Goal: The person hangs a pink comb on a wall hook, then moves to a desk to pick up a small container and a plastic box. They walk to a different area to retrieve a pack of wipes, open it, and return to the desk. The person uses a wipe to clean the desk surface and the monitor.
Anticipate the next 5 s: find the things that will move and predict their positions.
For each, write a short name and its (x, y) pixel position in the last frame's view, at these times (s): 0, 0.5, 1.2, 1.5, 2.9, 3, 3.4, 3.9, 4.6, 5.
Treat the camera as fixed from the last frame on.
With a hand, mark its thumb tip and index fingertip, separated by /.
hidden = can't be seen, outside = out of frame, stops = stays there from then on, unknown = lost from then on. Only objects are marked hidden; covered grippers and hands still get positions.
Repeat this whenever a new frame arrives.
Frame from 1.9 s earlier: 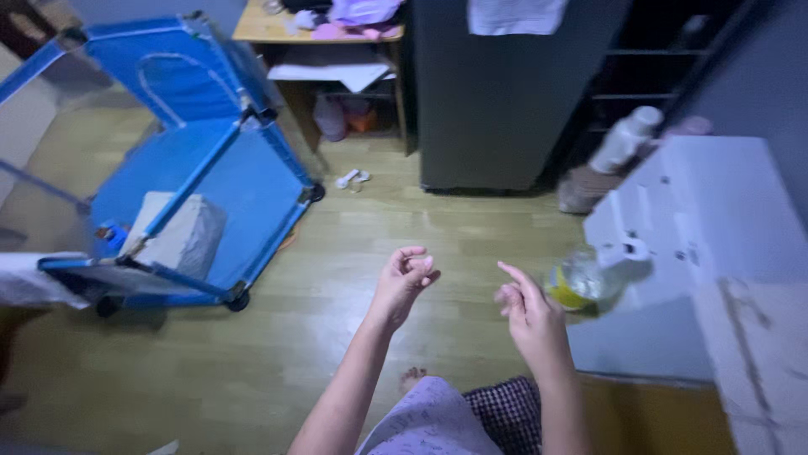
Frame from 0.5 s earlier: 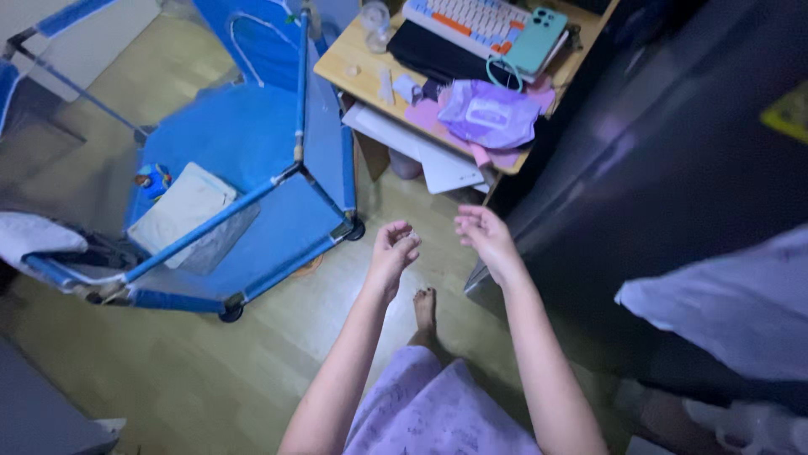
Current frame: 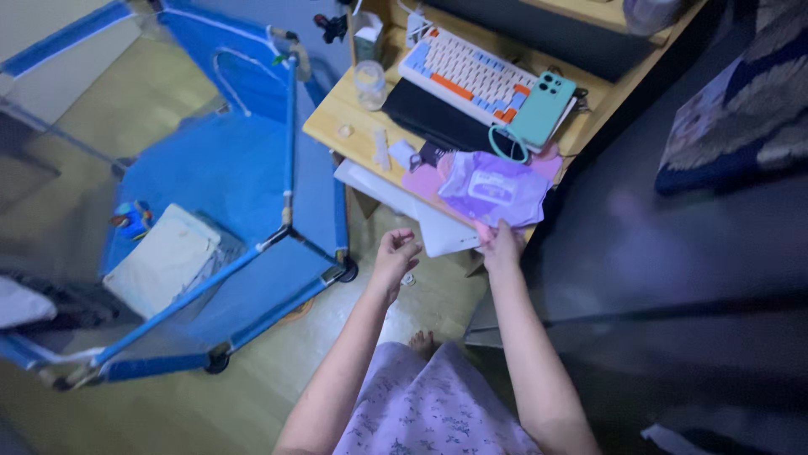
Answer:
purple pack of wipes: (494, 190) (495, 164) (387, 201) (375, 219) (424, 222) (423, 220) (374, 217) (322, 265) (273, 420) outside
left hand: (418, 246)/(409, 233) (428, 211)/(416, 201) (371, 218)/(389, 210) (362, 226)/(375, 215) (432, 236)/(404, 207) (432, 234)/(403, 204) (391, 233)/(353, 206) (343, 281)/(297, 262) outside/(273, 445) outside
right hand: (499, 219)/(502, 216) (494, 189)/(498, 180) (403, 242)/(405, 209) (396, 234)/(399, 205) (446, 213)/(436, 204) (445, 212)/(435, 202) (402, 212)/(395, 203) (350, 264)/(346, 254) (330, 375)/(331, 324) outside/(229, 450)

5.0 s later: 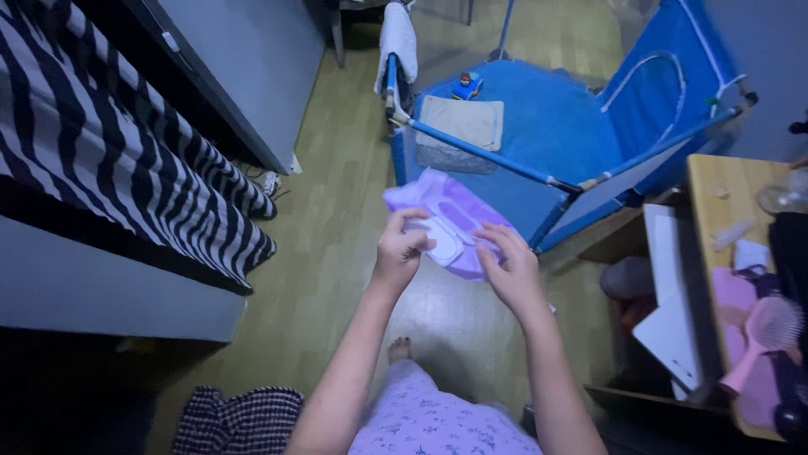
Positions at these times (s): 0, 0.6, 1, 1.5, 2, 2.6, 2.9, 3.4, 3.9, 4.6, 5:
purple pack of wipes: (452, 224) (402, 201) (392, 215) (409, 181) (430, 202) (452, 217) (456, 219) (509, 205) (490, 189) (486, 187) (490, 175)
left hand: (431, 244)/(425, 243) (386, 220)/(375, 220) (375, 187)/(362, 188) (379, 168)/(370, 178) (415, 188)/(403, 195) (431, 194)/(421, 195) (435, 196)/(425, 201) (451, 197)/(466, 193) (472, 208)/(446, 192) (467, 208)/(440, 190) (474, 208)/(439, 181)
right hand: (482, 245)/(483, 229) (408, 202)/(410, 182) (400, 215)/(409, 195) (426, 178)/(420, 175) (436, 212)/(436, 198) (456, 216)/(459, 210) (464, 212)/(471, 212) (507, 209)/(514, 206) (485, 211)/(489, 200) (476, 222)/(489, 211) (486, 213)/(490, 201)

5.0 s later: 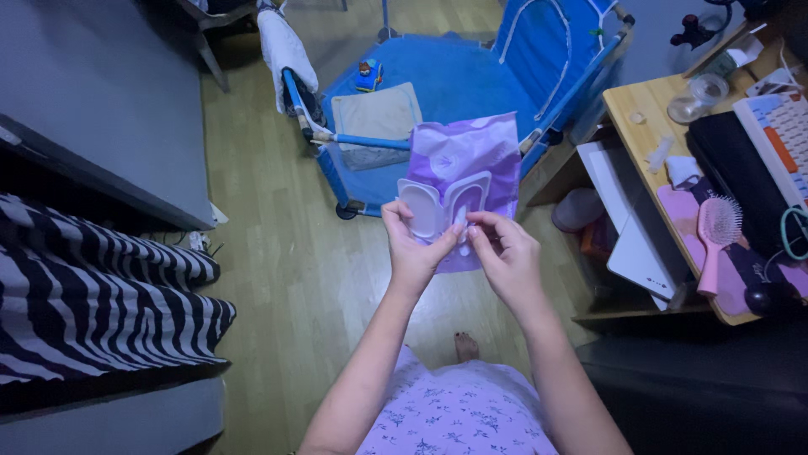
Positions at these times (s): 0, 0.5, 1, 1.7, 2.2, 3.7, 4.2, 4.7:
purple pack of wipes: (462, 190) (453, 189) (424, 187) (415, 216) (434, 226) (403, 196) (396, 196) (432, 212)
white wet wipe: (462, 224) (453, 218) (430, 213) (406, 264) (436, 237) (418, 229) (453, 217) (508, 222)
left hand: (457, 227)/(411, 211) (450, 225)/(399, 207) (425, 220)/(379, 203) (410, 238)/(378, 230) (428, 244)/(393, 220) (406, 212)/(365, 205) (402, 208)/(354, 205) (426, 220)/(383, 206)
right hand: (472, 230)/(471, 216) (463, 222)/(465, 216) (449, 235)/(446, 227) (428, 276)/(411, 262) (447, 237)/(448, 234) (437, 246)/(435, 246) (507, 218)/(505, 212) (525, 203)/(533, 194)

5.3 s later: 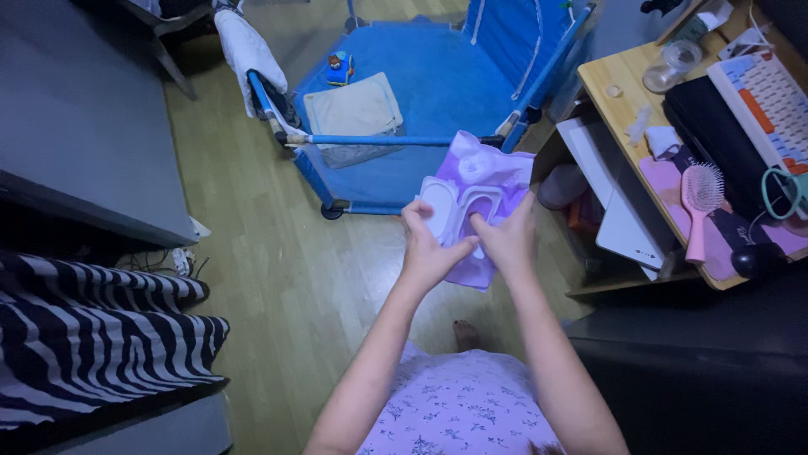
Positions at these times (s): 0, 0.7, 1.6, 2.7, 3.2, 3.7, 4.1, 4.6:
purple pack of wipes: (477, 206) (438, 231) (454, 240) (723, 220) (763, 223) (753, 216) (753, 216) hidden
white wet wipe: (491, 249) (487, 286) hidden (754, 273) (771, 242) (773, 213) (587, 131) (288, 146)
left hand: (472, 238)/(423, 205) (400, 222)/(406, 203) (447, 240)/(439, 219) (669, 232)/(656, 211) (683, 232)/(690, 214) (671, 218)/(656, 187) (543, 143)/(542, 140) (296, 164)/(288, 149)
right hand: (473, 216)/(517, 188) (456, 239)/(471, 207) (464, 240)/(481, 219) (792, 262)/outside (803, 243)/outside (770, 211)/outside (589, 133)/(601, 117) (285, 108)/(284, 94)

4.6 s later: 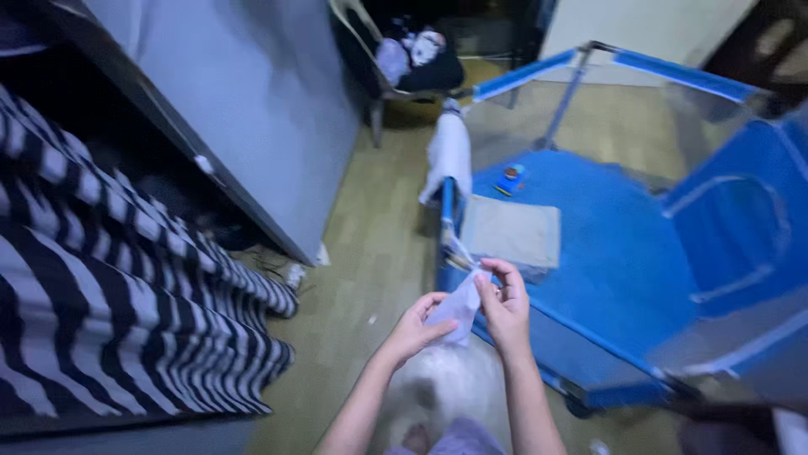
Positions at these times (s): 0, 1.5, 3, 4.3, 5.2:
white wet wipe: (460, 307) (460, 29) outside outside outside
left hand: (456, 326)/(453, 299) (453, 20)/(452, 25) outside outside outside
right hand: (480, 278)/(485, 262) (474, 34)/(474, 35) outside outside outside

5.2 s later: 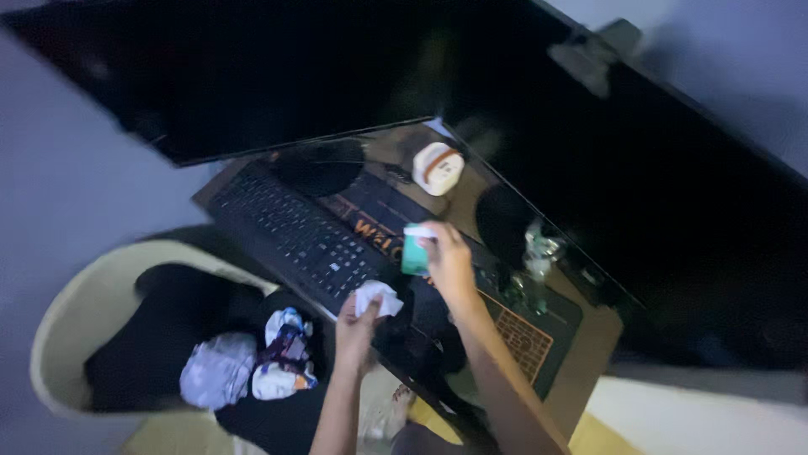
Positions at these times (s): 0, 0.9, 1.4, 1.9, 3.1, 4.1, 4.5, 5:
white wet wipe: (376, 300) (523, 301) (674, 253) (667, 55) outside (649, 295) (750, 272) (773, 262)
left hand: (377, 296)/(377, 288) (515, 297)/(531, 291) (543, 212)/(558, 185) (547, 97)/(564, 17) (615, 183)/(655, 121) (639, 285)/(663, 273) (611, 258)/(649, 231) (677, 178)/(782, 127)
right hand: (421, 240)/(425, 227) (530, 311)/(546, 287) (712, 245)/(726, 240) (676, 84)/(706, 35) outside (653, 309)/(673, 294) (762, 295)/(776, 292) (776, 285)/(795, 270)

